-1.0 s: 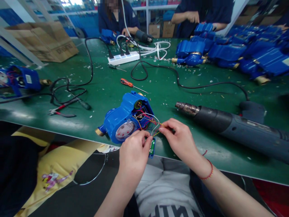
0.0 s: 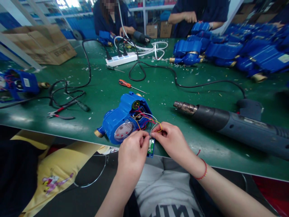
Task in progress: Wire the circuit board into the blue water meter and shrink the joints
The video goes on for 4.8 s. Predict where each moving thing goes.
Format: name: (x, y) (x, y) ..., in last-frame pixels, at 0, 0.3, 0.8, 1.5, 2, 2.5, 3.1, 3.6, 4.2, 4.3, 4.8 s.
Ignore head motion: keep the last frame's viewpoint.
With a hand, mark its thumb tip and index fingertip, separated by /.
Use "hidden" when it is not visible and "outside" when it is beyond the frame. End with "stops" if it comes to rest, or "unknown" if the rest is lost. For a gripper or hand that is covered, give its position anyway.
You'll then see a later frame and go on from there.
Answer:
left hand: (146, 137)/(149, 139) (146, 137)/(150, 139) (149, 136)/(152, 137) (147, 136)/(150, 138) (148, 136)/(150, 137) (148, 136)/(150, 138) (149, 136)/(151, 139) (150, 137)/(151, 138) (153, 134)/(152, 140) stops
right hand: (153, 133)/(153, 136) (158, 127)/(160, 131) (158, 129)/(156, 130) (152, 134)/(150, 136) (154, 134)/(155, 137) (152, 134)/(153, 136) (164, 129)/(162, 137) (156, 135)/(155, 137) (157, 131)/(159, 137) (160, 129)/(160, 134) (155, 133)/(156, 136)

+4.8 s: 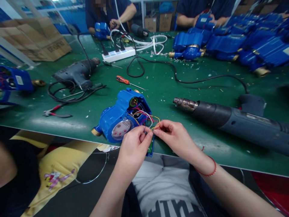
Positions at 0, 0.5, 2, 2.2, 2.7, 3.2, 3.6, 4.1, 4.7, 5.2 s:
left hand: (151, 133)/(151, 137) (151, 132)/(151, 138) (150, 133)/(152, 137) (150, 134)/(152, 137) (151, 135)/(152, 138) (150, 134)/(151, 138) (151, 133)/(151, 140) (147, 132)/(150, 131) (145, 135)/(147, 138) (146, 135)/(147, 139)
right hand: (154, 131)/(155, 134) (156, 132)/(154, 134) (158, 133)/(156, 135) (160, 133)/(157, 136) (163, 128)/(160, 132) (155, 128)/(156, 133) (149, 130)/(150, 129) (150, 118)/(153, 121) (151, 134)/(152, 136) (176, 122)/(173, 124)

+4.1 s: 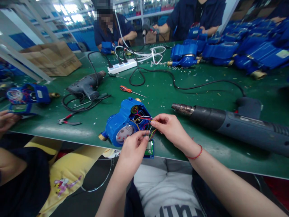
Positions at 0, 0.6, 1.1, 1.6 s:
left hand: (148, 136)/(151, 136) (146, 139)/(149, 142) (148, 139)/(149, 143) (152, 135)/(153, 140)
right hand: (150, 123)/(153, 126) (152, 138)/(152, 140) (173, 127)/(171, 128) (253, 106)/(235, 103)

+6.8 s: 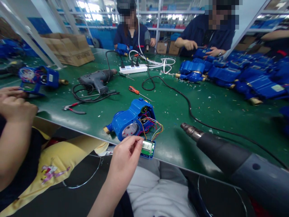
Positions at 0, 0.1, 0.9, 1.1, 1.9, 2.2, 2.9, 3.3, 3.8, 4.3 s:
small green circuit board: (147, 149) (148, 148) (151, 149) (152, 149) (153, 150) (151, 150) (152, 152) (151, 153) stops
left hand: (141, 140)/(144, 143) (143, 140)/(146, 142) (149, 140)/(150, 136) (149, 140)/(152, 138) (152, 141)/(153, 143) (152, 141)/(152, 144) (153, 141)/(154, 141) stops

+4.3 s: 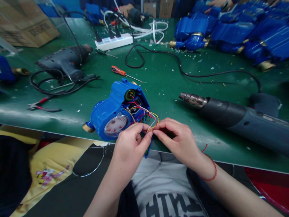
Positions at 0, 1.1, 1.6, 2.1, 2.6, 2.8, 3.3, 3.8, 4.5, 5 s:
right hand: (155, 131)/(154, 133) (164, 129)/(165, 136) (156, 128)/(156, 134) (160, 127)/(160, 131) (155, 130)/(154, 133) (155, 130)/(154, 133) (153, 131)/(153, 134) (155, 130)/(152, 134) (151, 131)/(154, 134) (154, 126)/(154, 133)

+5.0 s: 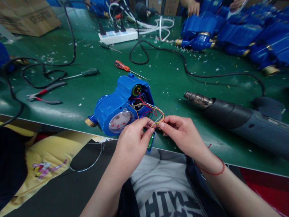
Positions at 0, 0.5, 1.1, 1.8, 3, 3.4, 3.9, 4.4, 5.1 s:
right hand: (159, 124)/(157, 131) (160, 123)/(159, 127) (160, 124)/(157, 128) (161, 126)/(158, 128) (168, 123)/(167, 127) (159, 128)/(158, 132) (161, 129)/(159, 133) (163, 125)/(160, 129) (169, 121)/(171, 131)

